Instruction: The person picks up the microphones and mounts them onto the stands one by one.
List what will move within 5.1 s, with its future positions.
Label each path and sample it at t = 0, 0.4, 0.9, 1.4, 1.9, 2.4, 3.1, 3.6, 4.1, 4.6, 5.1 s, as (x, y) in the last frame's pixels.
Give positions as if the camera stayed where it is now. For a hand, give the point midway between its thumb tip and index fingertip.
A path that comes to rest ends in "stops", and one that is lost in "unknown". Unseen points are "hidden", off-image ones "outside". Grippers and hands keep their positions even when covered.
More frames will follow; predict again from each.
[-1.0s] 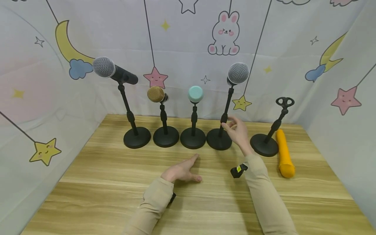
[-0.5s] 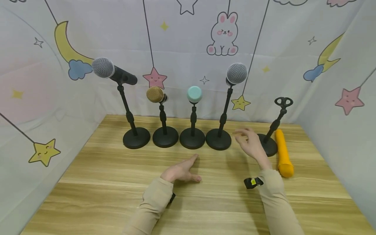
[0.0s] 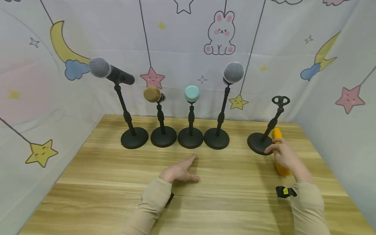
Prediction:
orange microphone: (280, 153) (280, 153) (281, 153) (282, 154) (288, 148) (304, 149) (308, 149) (308, 149) (308, 150) (305, 149) (302, 148)
black microphone stand with round base: (270, 128) (270, 128) (270, 128) (270, 128) (270, 128) (270, 128) (270, 128) (271, 127) (270, 128) (257, 136) (232, 148)
right hand: (267, 151) (279, 154) (278, 155) (279, 159) (279, 149) (291, 139) (296, 140) (296, 139) (296, 140) (293, 140) (289, 139)

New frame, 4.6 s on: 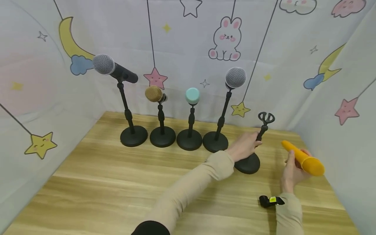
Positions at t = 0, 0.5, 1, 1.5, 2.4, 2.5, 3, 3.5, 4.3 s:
orange microphone: (303, 159) (300, 158) (291, 153) (261, 133) (220, 122) (220, 123) (217, 122) (218, 119) (221, 121)
black microphone stand with round base: (256, 143) (230, 153) (208, 155) (208, 155) (207, 158) stops
left hand: (255, 142) (231, 151) (210, 153) (210, 154) (208, 155) stops
right hand: (292, 149) (288, 148) (277, 142) (247, 126) (207, 115) (206, 116) (205, 118) (206, 118) (209, 120)

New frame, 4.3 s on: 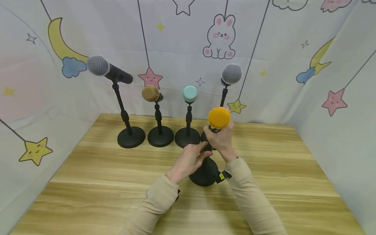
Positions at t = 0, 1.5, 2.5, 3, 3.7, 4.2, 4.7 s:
orange microphone: (219, 118) (216, 118) (215, 121) (217, 122) (214, 124) stops
left hand: (206, 153) (205, 134) (204, 132) (203, 133) stops
right hand: (207, 117) (200, 119) (199, 120) (198, 122) (195, 123) stops

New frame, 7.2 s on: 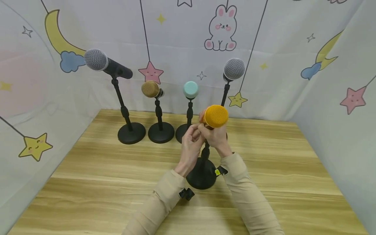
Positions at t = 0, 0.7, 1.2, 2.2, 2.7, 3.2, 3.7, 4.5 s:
left hand: (203, 129) (198, 131) (200, 132) (198, 154) (202, 166) (203, 166) (205, 163) (202, 167)
right hand: (197, 121) (195, 119) (193, 122) (211, 137) (199, 150) (197, 153) stops

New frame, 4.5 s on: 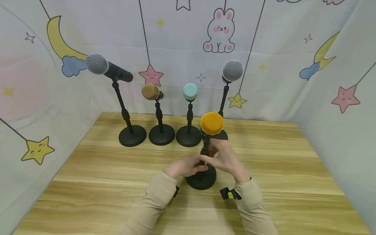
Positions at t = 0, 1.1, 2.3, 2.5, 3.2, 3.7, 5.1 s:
orange microphone: (211, 124) (211, 126) (210, 129) (211, 129) (213, 121) (215, 104) (216, 103)
left hand: (203, 168) (203, 168) (202, 168) (202, 168) (203, 168) (203, 169) (204, 152)
right hand: (199, 155) (199, 155) (200, 154) (199, 151) (199, 144) (201, 133) (201, 134)

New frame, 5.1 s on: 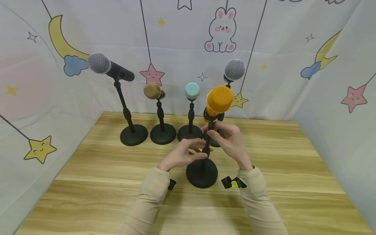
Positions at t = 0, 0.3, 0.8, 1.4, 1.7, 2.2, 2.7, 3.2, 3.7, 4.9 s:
orange microphone: (218, 102) (218, 103) (218, 103) (218, 103) (218, 103) (218, 103) (218, 103) (218, 103) (218, 103) (241, 105)
black microphone stand with round base: (206, 152) (206, 153) (206, 153) (207, 152) (207, 153) (206, 152) (206, 152) (206, 152) (206, 152) (224, 152)
left hand: (205, 152) (203, 163) (203, 166) (203, 167) (203, 167) (203, 166) (203, 167) (203, 166) (204, 166) (203, 160)
right hand: (203, 133) (200, 147) (200, 153) (200, 153) (199, 154) (199, 153) (199, 153) (199, 153) (200, 153) (217, 153)

